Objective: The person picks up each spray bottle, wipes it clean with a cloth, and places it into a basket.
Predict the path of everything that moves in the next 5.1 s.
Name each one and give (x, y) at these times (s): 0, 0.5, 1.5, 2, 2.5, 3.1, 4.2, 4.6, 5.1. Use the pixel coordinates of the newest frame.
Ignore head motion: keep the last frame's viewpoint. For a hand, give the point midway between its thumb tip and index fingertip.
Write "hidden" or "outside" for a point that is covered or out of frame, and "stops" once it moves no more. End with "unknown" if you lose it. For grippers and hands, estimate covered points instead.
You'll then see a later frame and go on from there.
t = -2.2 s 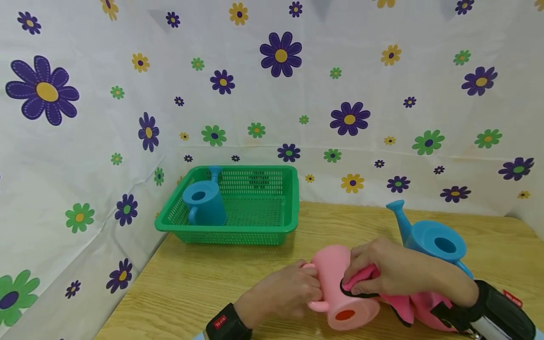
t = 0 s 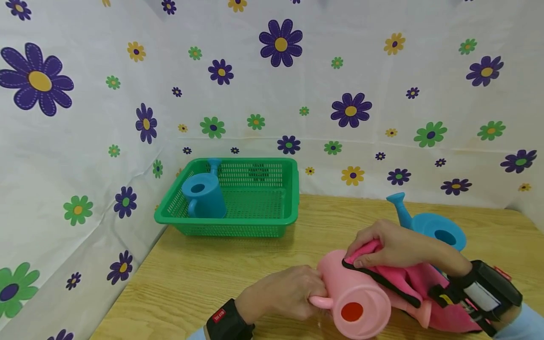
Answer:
pink cloth with black trim: (415, 282) (417, 287) (418, 277) (420, 277) (426, 289) (425, 290) (423, 281) (425, 283) (434, 289)
left hand: (307, 296) (303, 289) (300, 291) (300, 291) (299, 291) (298, 289) (305, 295) (301, 294) (298, 291)
right hand: (336, 256) (345, 267) (341, 243) (345, 245) (356, 264) (361, 271) (349, 244) (353, 252) (359, 263)

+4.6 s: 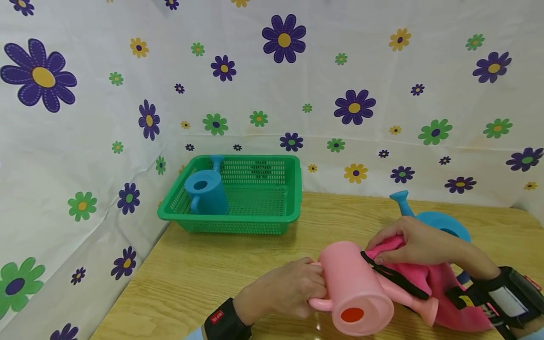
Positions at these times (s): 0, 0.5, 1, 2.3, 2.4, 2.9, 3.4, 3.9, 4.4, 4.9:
pink watering can: (355, 288) (352, 287) (348, 285) (338, 275) (339, 276) (344, 279) (347, 282) (340, 271) (296, 199) (256, 182)
pink cloth with black trim: (428, 281) (437, 288) (441, 296) (445, 301) (444, 301) (440, 303) (439, 302) (450, 289) stops
left hand: (303, 291) (300, 288) (299, 289) (294, 282) (295, 283) (299, 286) (300, 288) (303, 276) (272, 222) (244, 197)
right hand: (356, 250) (362, 261) (369, 270) (375, 279) (373, 280) (362, 276) (358, 271) (387, 241) (401, 239) (400, 241)

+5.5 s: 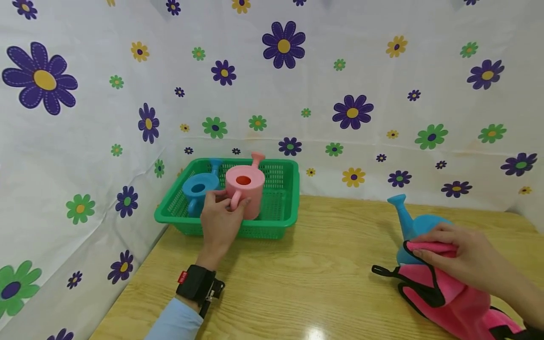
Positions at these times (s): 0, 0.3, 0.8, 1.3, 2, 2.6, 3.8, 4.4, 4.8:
blue watering can: (422, 236) (422, 236) (422, 236) (422, 236) (431, 238) (379, 247) (325, 253) (333, 258) (340, 264)
pink cloth with black trim: (449, 296) (448, 295) (450, 296) (450, 298) (456, 300) (424, 308) (437, 296) (404, 309) (392, 305)
left hand: (237, 200) (237, 203) (233, 195) (232, 197) (251, 267) (297, 271) (292, 249) (289, 238) (300, 240)
right hand: (398, 248) (399, 248) (403, 251) (407, 246) (413, 241) (374, 245) (398, 247) (354, 258) (332, 246)

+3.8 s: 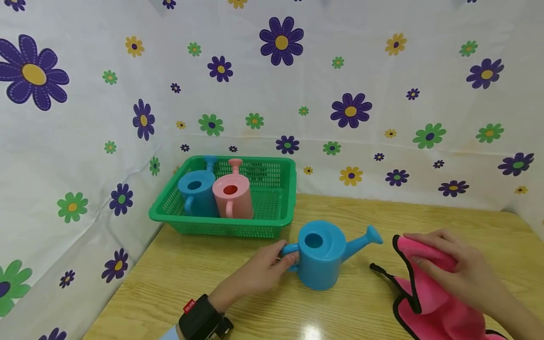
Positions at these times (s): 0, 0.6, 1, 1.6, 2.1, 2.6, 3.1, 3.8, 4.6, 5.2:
blue watering can: (321, 255) (328, 261) (335, 268) (333, 266) (332, 247) (330, 246) (330, 247) (331, 272) (330, 272) (322, 250)
pink cloth with black trim: (433, 297) (400, 310) (388, 306) (388, 310) (419, 300) (422, 300) (423, 300) (387, 311) (383, 307) (388, 314)
left hand: (288, 248) (286, 237) (297, 240) (299, 240) (292, 229) (288, 228) (287, 229) (294, 240) (291, 240) (278, 229)
right hand: (395, 247) (351, 259) (329, 246) (317, 253) (312, 283) (313, 290) (310, 290) (322, 253) (327, 252) (318, 267)

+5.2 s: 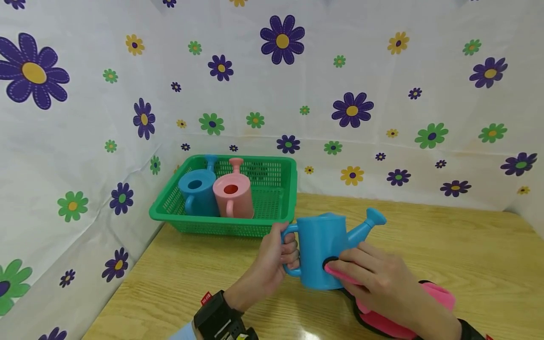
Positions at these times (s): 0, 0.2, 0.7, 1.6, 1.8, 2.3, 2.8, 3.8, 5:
blue watering can: (323, 250) (321, 249) (321, 247) (324, 266) (325, 270) (326, 273) (323, 270) (303, 239) (311, 254)
pink cloth with black trim: (389, 315) (390, 317) (421, 300) (379, 310) stops
left hand: (279, 229) (276, 228) (274, 228) (278, 240) (279, 242) (280, 244) (277, 242) (255, 223) (264, 232)
right hand: (319, 268) (317, 277) (315, 283) (326, 257) (328, 253) (332, 243) (333, 245) (321, 272) (327, 255)

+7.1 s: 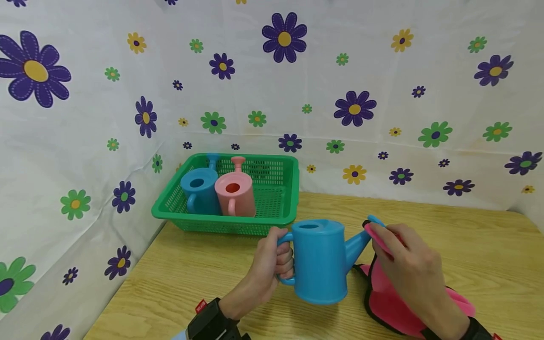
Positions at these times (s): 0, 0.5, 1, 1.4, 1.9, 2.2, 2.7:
pink cloth with black trim: (395, 298) (398, 295) (398, 295) (395, 299) (396, 307) (396, 307) (434, 282)
right hand: (356, 228) (366, 224) (364, 227) (351, 236) (335, 252) (339, 258) (391, 222)

